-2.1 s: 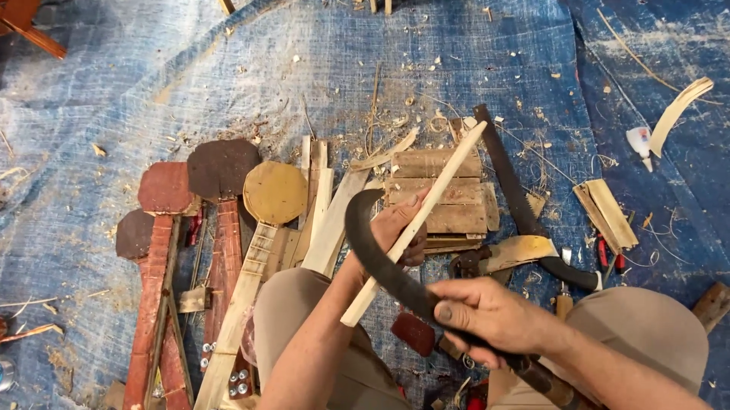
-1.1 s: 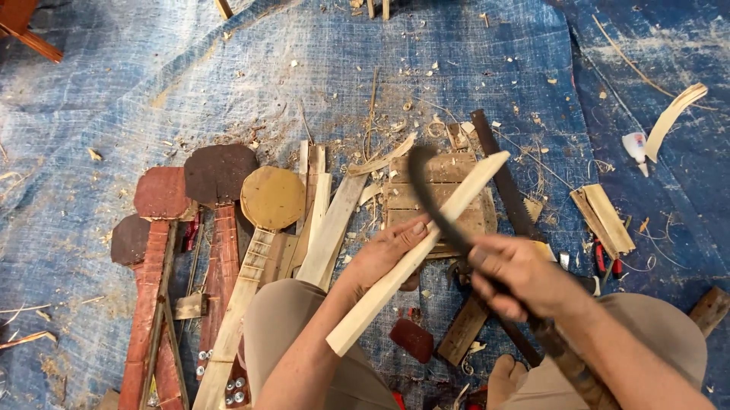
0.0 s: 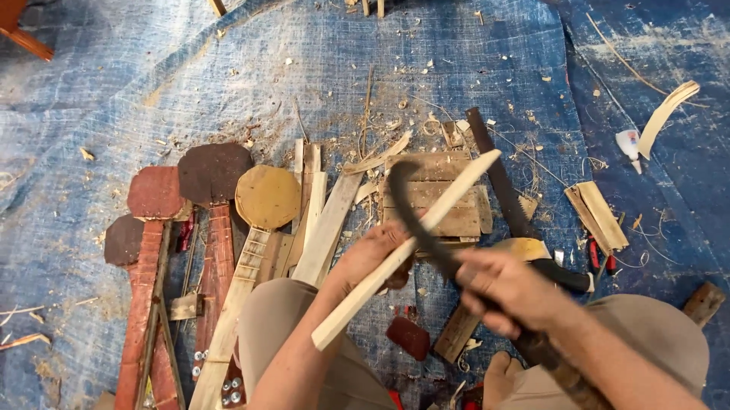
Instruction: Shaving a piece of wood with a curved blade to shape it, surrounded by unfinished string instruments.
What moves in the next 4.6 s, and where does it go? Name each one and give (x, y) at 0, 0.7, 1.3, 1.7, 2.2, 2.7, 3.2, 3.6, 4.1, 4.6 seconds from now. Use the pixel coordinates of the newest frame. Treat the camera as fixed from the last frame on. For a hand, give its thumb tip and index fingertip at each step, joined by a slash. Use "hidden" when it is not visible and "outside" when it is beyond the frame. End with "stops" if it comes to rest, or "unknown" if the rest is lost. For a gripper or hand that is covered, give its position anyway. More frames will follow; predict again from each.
pale flat wooden slat: (409, 246) (401, 256) (400, 254) (394, 255) (393, 258) (389, 258) (399, 234) (413, 245) stops
curved billhook blade with long wooden handle: (502, 315) (515, 300) (513, 310) (491, 322) (509, 308) (518, 279) (513, 276) (511, 301) stops
left hand: (406, 224)/(426, 231) (404, 228)/(421, 219) (402, 229)/(416, 217) (398, 234)/(417, 216) (400, 233)/(414, 221) (396, 230)/(408, 210) (400, 229)/(402, 209) (418, 270)/(412, 218) (417, 269)/(412, 218) (416, 272)/(408, 222)
right hand: (466, 269)/(449, 255) (474, 239)/(457, 230) (471, 255)/(456, 251) (447, 282)/(421, 273) (457, 246)/(437, 240) (471, 214)/(458, 204) (476, 217)/(470, 220) (457, 250)/(456, 217) (465, 258)/(454, 221) (468, 260)/(456, 223)

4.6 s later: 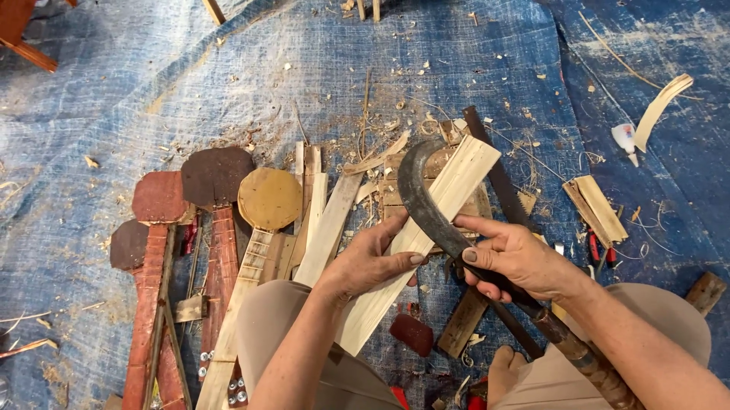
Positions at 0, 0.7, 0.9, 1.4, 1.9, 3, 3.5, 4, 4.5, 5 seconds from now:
pale flat wooden slat: (416, 239) (410, 249) (407, 252) (410, 256) (413, 253) (351, 189) (393, 176) (415, 172) (382, 177) (369, 199)
curved billhook blade with long wooden handle: (516, 294) (530, 280) (528, 282) (540, 264) (572, 240) (475, 267) (480, 244) (461, 266) (497, 248) (477, 268)
left hand: (417, 264)/(408, 216) (413, 268)/(411, 216) (412, 271)/(402, 221) (412, 270)/(407, 219) (407, 284)/(414, 229) (364, 188)/(361, 187) (343, 181)/(361, 167) (325, 188)/(363, 173) (319, 187)/(327, 168) (342, 189)/(356, 190)
right hand: (469, 252)/(456, 216) (478, 228)/(468, 198) (478, 225)/(469, 194) (494, 201)/(488, 173) (539, 174)/(526, 146) (427, 206)/(424, 213) (444, 172)/(446, 172) (416, 199)/(419, 196) (472, 169)/(457, 162) (434, 199)/(437, 174)

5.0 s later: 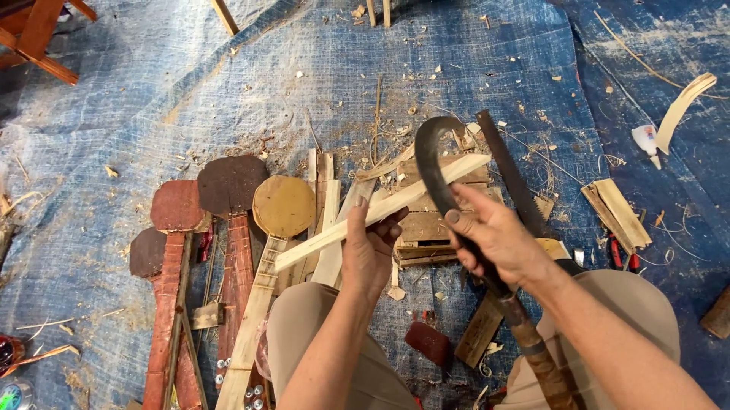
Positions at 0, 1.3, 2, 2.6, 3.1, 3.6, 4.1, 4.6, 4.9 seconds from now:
curved billhook blade with long wooden handle: (495, 280) (494, 282) (513, 270) (519, 274) (517, 271) (551, 260) (517, 273) (514, 281) (539, 266)
right hand: (450, 210)/(452, 184) (451, 214)/(454, 200) (477, 194)/(506, 151) (485, 203)/(509, 151) (478, 200)/(506, 154) (517, 185)/(516, 167) (475, 208)/(498, 158) (475, 217)/(509, 162) (501, 195)/(508, 157)

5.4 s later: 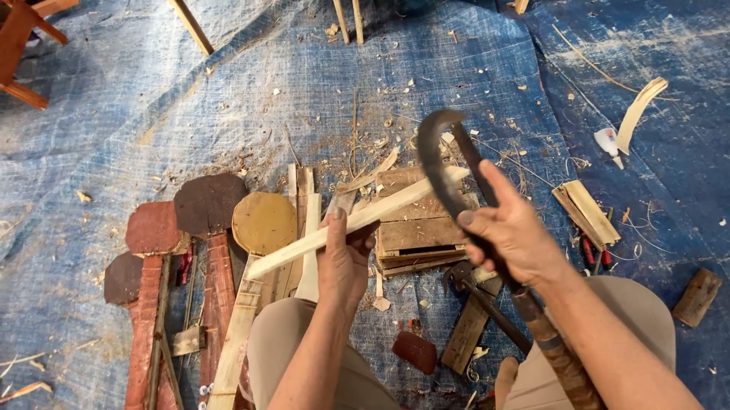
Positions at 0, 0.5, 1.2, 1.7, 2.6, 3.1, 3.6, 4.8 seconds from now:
pale flat wooden slat: (358, 221) (345, 225) (391, 227) (368, 225) (326, 226) (308, 213) (374, 258) (313, 246)
curved billhook blade with long wooden handle: (509, 277) (535, 257) (467, 307) (497, 291) (479, 289) (499, 272) (435, 375) (425, 309)
left hand: (335, 207)/(342, 213) (363, 213)/(346, 200) (362, 221)/(382, 227) (380, 223)/(362, 202) (350, 223)/(344, 214) (286, 212)/(287, 205) (373, 217)/(382, 200) (330, 259)/(328, 248)
right hand: (463, 209)/(477, 163) (502, 183)/(506, 159) (408, 253)/(415, 203) (449, 214)/(448, 175) (440, 218)/(437, 185) (463, 194)/(460, 172) (375, 321)/(355, 272) (342, 277)/(317, 239)

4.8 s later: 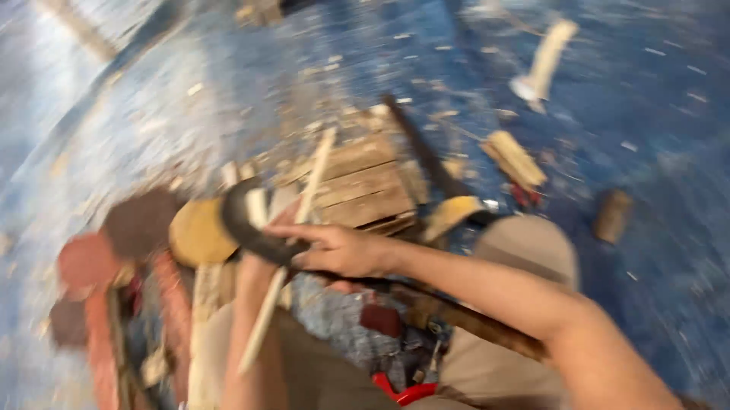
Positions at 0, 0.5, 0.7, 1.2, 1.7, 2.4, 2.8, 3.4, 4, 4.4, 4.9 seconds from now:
pale flat wooden slat: (290, 247) (297, 277) (325, 278) (406, 272) (374, 213) (360, 211) (358, 208) (335, 208) (322, 215) (341, 218) (339, 186)
curved billhook blade with long wooden handle: (382, 285) (450, 231) (477, 239) (602, 275) (486, 273) (467, 224) (471, 204) (444, 252) (463, 218) (472, 205) (481, 205)
left hand: (306, 257)/(305, 247) (313, 231)/(328, 219) (335, 242)/(355, 223) (409, 206)/(412, 215) (371, 167)/(377, 151) (364, 165)/(373, 161) (360, 166)/(369, 175) (360, 196)/(321, 150) (349, 192)/(315, 159) (351, 183)/(340, 157) (333, 163)/(325, 163)
right hand: (302, 265)/(276, 234) (402, 130)/(395, 81) unknown

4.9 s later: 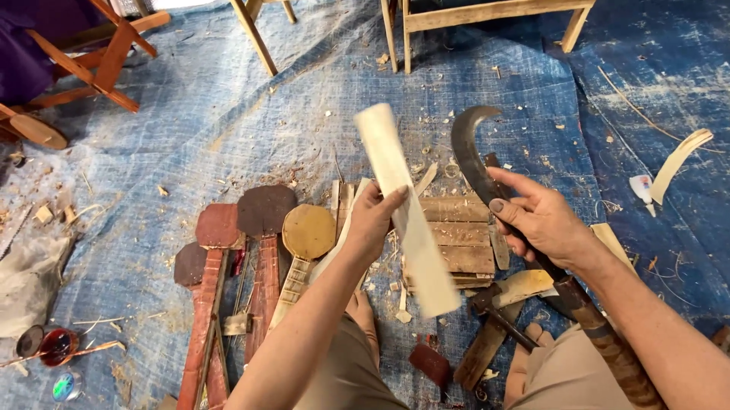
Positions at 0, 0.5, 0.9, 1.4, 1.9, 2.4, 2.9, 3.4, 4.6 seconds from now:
pale flat wooden slat: (406, 212) (396, 188) (391, 182) (395, 183) (379, 176) (367, 174) (379, 198) (374, 196) (380, 206)
curved billhook blade with long wooden handle: (552, 269) (546, 267) (548, 275) (526, 277) (554, 256) (543, 260) (521, 277) (521, 277) (510, 288)
left hand: (406, 191)/(397, 187) (386, 176)/(389, 173) (374, 172)/(381, 159) (397, 183)/(403, 163) (365, 171)/(370, 154) (354, 172)/(361, 159) (410, 189)/(401, 162) (401, 185)/(388, 163) (391, 183)/(399, 190)
right hand: (496, 201)/(492, 170) (493, 202)/(487, 175) (497, 194)/(488, 169) (464, 210)/(459, 173) (504, 176)/(503, 148) (495, 185)/(491, 160) (461, 212)/(458, 169) (463, 207)/(457, 169) (449, 220)/(445, 179)

